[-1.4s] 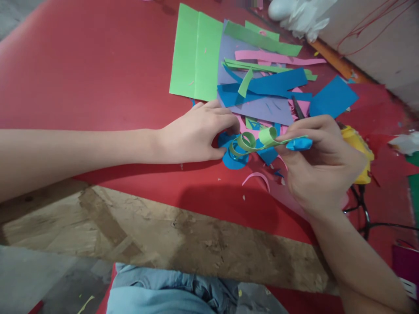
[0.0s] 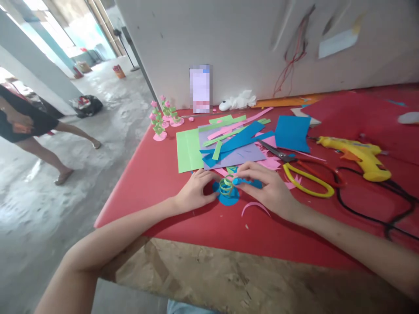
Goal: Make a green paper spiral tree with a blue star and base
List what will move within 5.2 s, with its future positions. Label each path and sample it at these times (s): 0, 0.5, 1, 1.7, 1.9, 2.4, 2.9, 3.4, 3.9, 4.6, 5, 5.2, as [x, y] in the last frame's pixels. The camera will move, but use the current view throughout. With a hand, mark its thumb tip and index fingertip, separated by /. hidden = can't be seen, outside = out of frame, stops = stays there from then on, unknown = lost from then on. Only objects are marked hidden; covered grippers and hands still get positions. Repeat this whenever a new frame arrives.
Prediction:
left hand: [218, 192]/[222, 184] [210, 185]/[219, 178] [226, 183]/[225, 181] [231, 183]/[227, 181] [232, 184]/[228, 181] [232, 184]/[228, 181] [233, 185]/[228, 182] [232, 185]/[228, 182] [233, 186]/[225, 181] [234, 187]/[221, 178] [233, 190]/[220, 176] [234, 190]/[221, 175]
right hand: [234, 182]/[233, 182] [234, 183]/[232, 182] [234, 184]/[232, 183] [233, 183]/[233, 183] [234, 184]/[233, 183] [234, 184]/[234, 186] [234, 184]/[234, 186] [237, 182]/[236, 182] [234, 189]/[234, 188] [227, 189]/[229, 188] stops

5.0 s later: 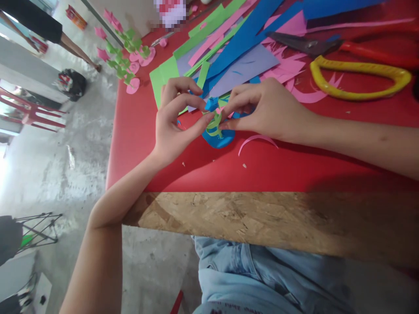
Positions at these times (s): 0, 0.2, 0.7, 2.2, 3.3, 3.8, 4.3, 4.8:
left hand: [215, 121]/[203, 110] [216, 121]/[203, 109] [215, 116]/[201, 111] [209, 111]/[201, 112] [211, 114]/[204, 111] stops
right hand: [215, 128]/[216, 125] [214, 127]/[216, 123] [213, 127]/[216, 123] [240, 120]/[235, 126] [237, 126]/[230, 127] [237, 127]/[232, 129] [238, 125]/[231, 128] [219, 116]/[214, 116]

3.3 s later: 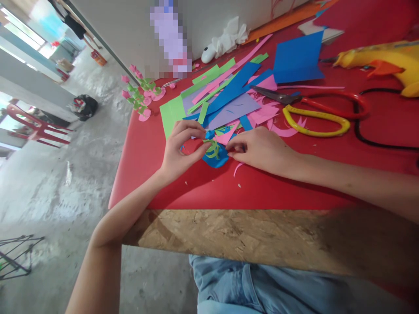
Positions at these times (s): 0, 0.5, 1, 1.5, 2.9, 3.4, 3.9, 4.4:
green paper spiral tree with blue star and base: [213, 151] [214, 151] [214, 151] [214, 152] [212, 151] [211, 152] [204, 167] [204, 168]
left hand: [211, 144]/[205, 141] [211, 143]/[206, 143] [211, 144]/[207, 145] [212, 144]/[208, 144] [190, 145]/[190, 141] [183, 159]/[189, 154] [176, 158]/[181, 154] [180, 163]/[187, 156]
right hand: [232, 152]/[226, 152] [232, 152]/[228, 154] [233, 151]/[227, 153] [217, 145]/[214, 144] [211, 143]/[207, 145] [208, 144]/[205, 146] [200, 160]/[199, 158] [199, 160]/[201, 159]

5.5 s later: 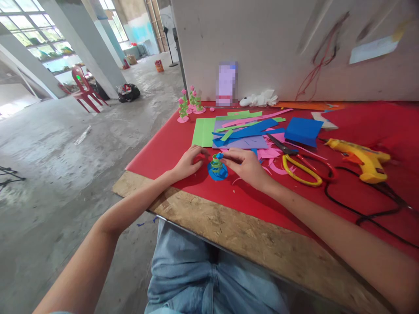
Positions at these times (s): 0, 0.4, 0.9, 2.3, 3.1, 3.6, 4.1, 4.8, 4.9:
green paper spiral tree with blue star and base: [217, 167] [222, 151] [237, 109] [234, 119] stops
left hand: [200, 161]/[207, 158] [197, 146]/[200, 141] [215, 127]/[240, 135] [217, 131]/[235, 136] [216, 131]/[237, 137] stops
right hand: [217, 158]/[216, 161] [227, 140]/[226, 141] [243, 93]/[242, 94] [237, 103]/[237, 102] [237, 102]/[238, 103] [237, 104]/[237, 103] stops

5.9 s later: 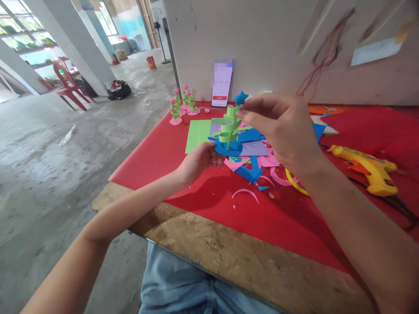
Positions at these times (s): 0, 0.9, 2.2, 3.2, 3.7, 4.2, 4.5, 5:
green paper spiral tree with blue star and base: [230, 128] [229, 129] [229, 129] [234, 124] [252, 117] [266, 115] [285, 106] [280, 38]
left hand: [214, 143]/[216, 156] [215, 144]/[221, 159] [216, 142]/[229, 157] [219, 148]/[218, 169] [226, 175]/[215, 183] [228, 181]/[227, 179] [227, 176]/[218, 185] [227, 96]/[260, 85]
right hand: [232, 113]/[235, 112] [233, 113]/[234, 113] [229, 113]/[234, 112] [240, 108]/[243, 106] [267, 96]/[268, 101] [288, 80]/[279, 102] [315, 63]/[298, 99] [307, 14]/outside

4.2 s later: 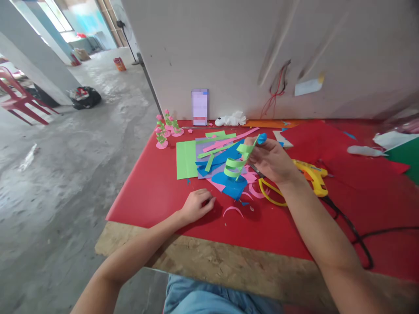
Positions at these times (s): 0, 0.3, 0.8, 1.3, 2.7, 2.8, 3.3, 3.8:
green paper spiral tree with blue star and base: [238, 165] [250, 160] [240, 127] [222, 134] [208, 142] stops
left hand: [217, 201]/[216, 198] [216, 200]/[210, 208] [208, 143]/[231, 140] [199, 136]/[220, 136] [196, 138]/[208, 134] stops
right hand: [249, 149]/[246, 151] [263, 143]/[258, 150] [254, 115]/[256, 109] [228, 127]/[225, 117] [213, 135]/[213, 132] stops

